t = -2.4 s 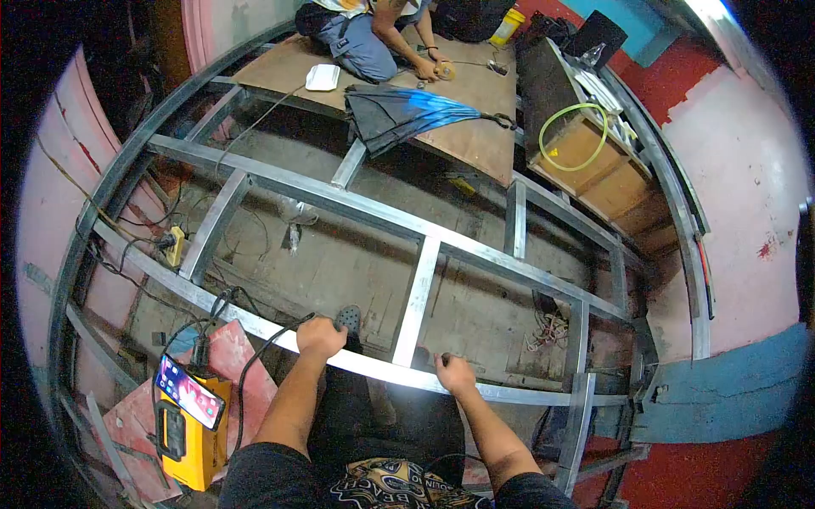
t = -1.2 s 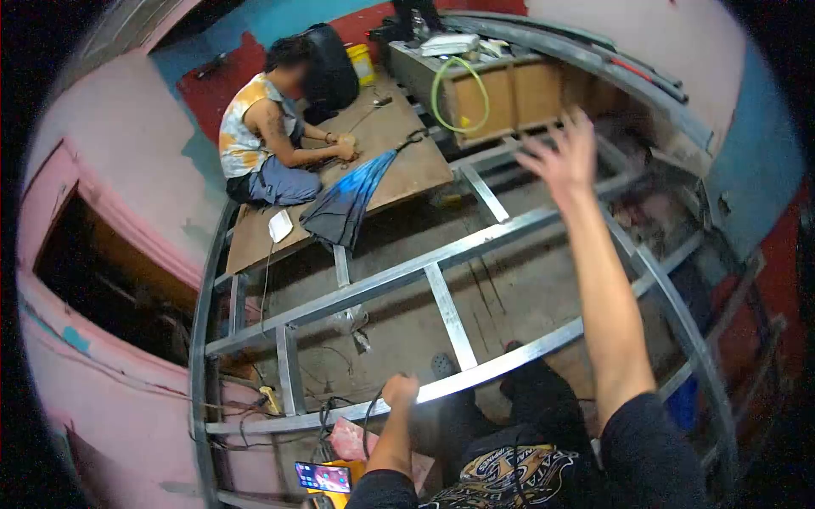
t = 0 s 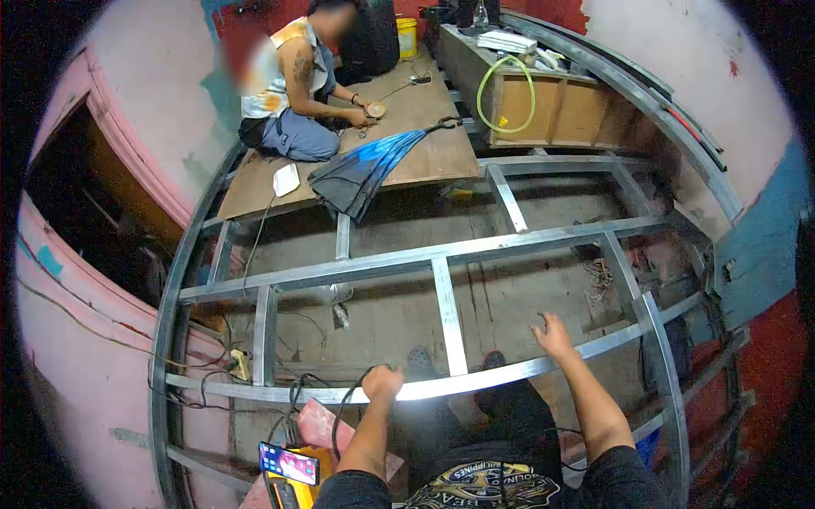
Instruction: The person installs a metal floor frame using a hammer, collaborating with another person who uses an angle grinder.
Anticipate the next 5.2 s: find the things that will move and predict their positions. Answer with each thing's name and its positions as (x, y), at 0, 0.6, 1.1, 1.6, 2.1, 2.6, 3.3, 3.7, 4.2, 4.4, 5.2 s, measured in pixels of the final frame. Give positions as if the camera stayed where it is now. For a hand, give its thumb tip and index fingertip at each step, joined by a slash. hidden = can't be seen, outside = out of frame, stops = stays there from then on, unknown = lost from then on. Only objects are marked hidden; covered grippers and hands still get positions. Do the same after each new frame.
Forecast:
right hand: (531, 328)/(541, 313) (530, 345)/(539, 345) stops

